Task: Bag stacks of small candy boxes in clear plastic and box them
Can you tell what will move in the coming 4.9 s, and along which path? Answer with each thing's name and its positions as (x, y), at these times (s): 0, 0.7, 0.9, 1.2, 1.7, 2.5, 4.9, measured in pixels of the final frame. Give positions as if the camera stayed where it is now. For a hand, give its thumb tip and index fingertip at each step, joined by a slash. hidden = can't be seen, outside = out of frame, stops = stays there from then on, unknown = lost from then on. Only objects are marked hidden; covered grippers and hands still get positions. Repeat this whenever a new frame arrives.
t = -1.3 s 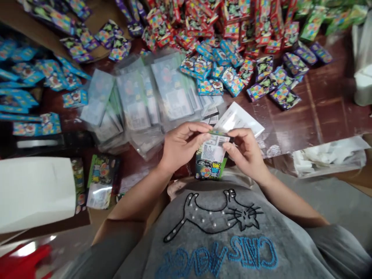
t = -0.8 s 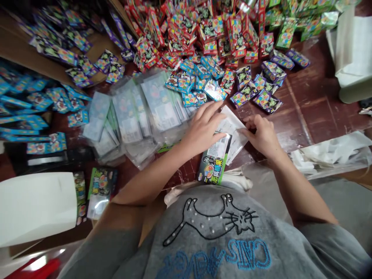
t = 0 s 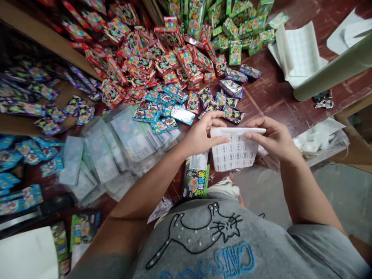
clear bag with green-black printed card: (196, 175) (198, 175) (199, 175) (200, 176) (198, 175) (199, 171) (156, 200)
left hand: (226, 137)/(228, 119) (226, 131)/(224, 136) (226, 129)/(220, 138) (226, 132)/(224, 135) (225, 135)/(223, 133) (203, 147)/(198, 132) (150, 195)/(140, 175)
right hand: (244, 137)/(247, 129) (248, 138)/(253, 141) (250, 137)/(253, 138) (255, 134)/(255, 140) (263, 129)/(263, 129) (251, 131)/(253, 129) (162, 177)/(169, 140)

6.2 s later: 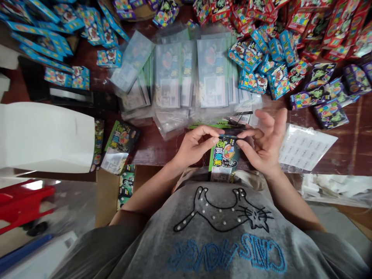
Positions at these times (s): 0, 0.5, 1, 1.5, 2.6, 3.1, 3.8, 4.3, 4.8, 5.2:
clear bag with green-black printed card: (224, 157) (225, 163) (229, 165) (229, 165) (99, 149) (112, 139) stops
clear bag with green-black printed card: (167, 75) (167, 75) (167, 75) (167, 75) (168, 81) (172, 95) (191, 139) (212, 140) (226, 143) (236, 145)
left hand: (219, 139)/(216, 137) (225, 142)/(221, 142) (230, 154)/(227, 147) (229, 148)/(228, 144) (99, 125)/(99, 113) (131, 83)/(152, 95) (195, 140)/(203, 130) (216, 143)/(223, 132) (227, 140)/(228, 133) (232, 143)/(227, 140)
right hand: (239, 143)/(282, 108) (237, 147)/(279, 100) (246, 151)/(296, 100) (249, 146)/(253, 106) (177, 117)/(168, 91) (199, 120)/(180, 114) (197, 132)/(200, 101) (221, 130)/(227, 112) (239, 129)/(250, 125) (262, 132)/(253, 129)

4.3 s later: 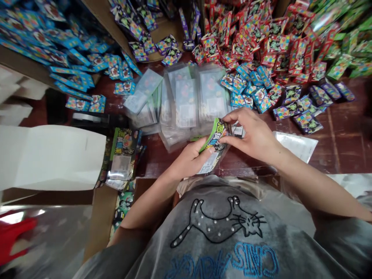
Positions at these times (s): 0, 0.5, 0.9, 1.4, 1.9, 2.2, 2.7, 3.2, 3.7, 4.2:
clear bag with green-black printed card: (213, 146) (225, 147) (233, 147) (223, 138) (216, 147) (216, 147) (214, 156) (195, 161) (193, 164) (195, 161)
small blue candy box: (242, 102) (242, 102) (242, 102) (242, 102) (241, 98) (240, 114) (237, 143) (237, 152) (220, 163) (220, 157)
small purple candy box: (286, 111) (286, 111) (286, 111) (286, 111) (288, 110) (262, 145) (248, 151) (256, 156) stops
left hand: (216, 149)/(221, 141) (225, 146)/(225, 142) (229, 148)/(225, 147) (212, 141)/(205, 134) (248, 105)/(254, 98) (246, 116)/(251, 110) (222, 164)/(238, 137) (199, 174)/(203, 153) (200, 176)/(198, 151) (199, 173)/(202, 149)
right hand: (219, 138)/(223, 123) (234, 137)/(242, 132) (251, 135)/(245, 135) (228, 127)/(228, 128) (272, 113)/(298, 93) (255, 154)/(266, 128) (229, 160)/(247, 130) (234, 162)/(232, 137) (226, 175)/(226, 161) (225, 168)/(222, 148)

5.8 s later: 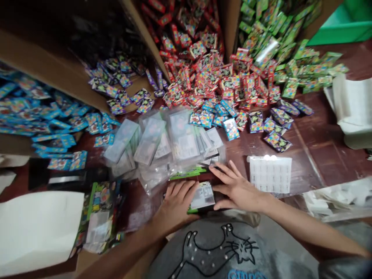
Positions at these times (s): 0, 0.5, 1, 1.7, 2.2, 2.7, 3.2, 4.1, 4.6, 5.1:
clear bag with green-black printed card: (192, 197) (192, 196) (192, 196) (192, 196) (196, 198) (191, 196) (197, 197) (200, 190) (212, 189) (210, 196)
small red candy box: hidden hidden hidden (229, 188) (228, 192) (223, 186) (218, 194) hidden hidden hidden
small green candy box: hidden (289, 88) (270, 115) (244, 191) (241, 194) (236, 187) (227, 192) (224, 183) (214, 158) hidden
left hand: (200, 213)/(200, 186) (210, 87)/(220, 65) (212, 87)/(214, 57) (229, 197)/(234, 168) (210, 215)/(208, 174) (195, 208)/(197, 180) (200, 207)/(201, 180) (203, 200)/(199, 174) (213, 184)/(197, 161) (204, 176)/(207, 172)
right hand: (214, 209)/(213, 189) (282, 93)/(292, 80) (280, 110)/(279, 105) (239, 201)/(242, 171) (232, 203)/(227, 177) (229, 197)/(220, 172) (224, 211)/(216, 178) (231, 195)/(225, 170) (225, 174)/(221, 150) (222, 179)/(223, 171)

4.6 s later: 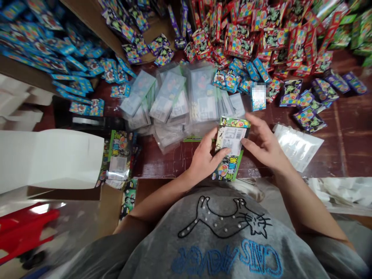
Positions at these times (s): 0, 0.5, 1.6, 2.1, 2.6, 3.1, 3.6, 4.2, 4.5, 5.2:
clear bag with green-black printed card: (230, 150) (226, 156) (246, 160) (263, 167) (262, 164) (251, 164) (227, 147) (223, 158) (219, 164) (220, 164)
left hand: (227, 150)/(215, 123) (221, 139)/(223, 137) (248, 142)/(245, 143) (278, 149)/(276, 151) (271, 149)/(272, 149) (261, 154)/(258, 146) (203, 151)/(199, 135) (220, 164)/(216, 133) (212, 154)/(209, 145) (216, 143)/(214, 145)
right hand: (243, 141)/(246, 114) (238, 146)/(240, 140) (267, 152)/(261, 147) (299, 131)/(294, 135) (292, 152)/(286, 140) (267, 150)/(281, 120) (250, 143)/(280, 119) (236, 149)/(265, 124) (232, 152)/(240, 123) (230, 145)/(247, 109)

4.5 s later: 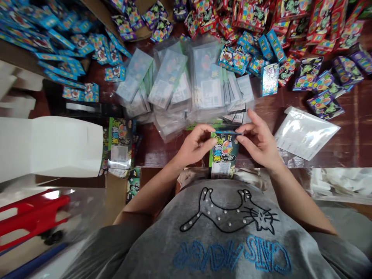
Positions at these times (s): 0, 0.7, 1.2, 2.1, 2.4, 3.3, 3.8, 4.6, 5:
clear bag with green-black printed card: (224, 153) (225, 153) (226, 153) (115, 143) stops
clear bag with green-black printed card: (208, 77) (208, 77) (208, 77) (210, 84) (197, 115) (218, 138) (224, 151) (217, 135) (211, 123)
left hand: (217, 143)/(214, 133) (222, 130)/(220, 133) (224, 139)/(224, 137) (98, 115)/(96, 109) (147, 111)/(167, 117) (213, 135)/(223, 117) (226, 158)/(229, 144) (208, 134)/(205, 129) (205, 132)/(199, 126)
right hand: (238, 141)/(249, 108) (238, 133)/(259, 92) (235, 141)/(239, 137) (209, 121)/(204, 100) (215, 130)/(198, 124) (228, 125)/(237, 117) (238, 147)/(239, 146) (226, 122)/(224, 127) (223, 132)/(222, 129)

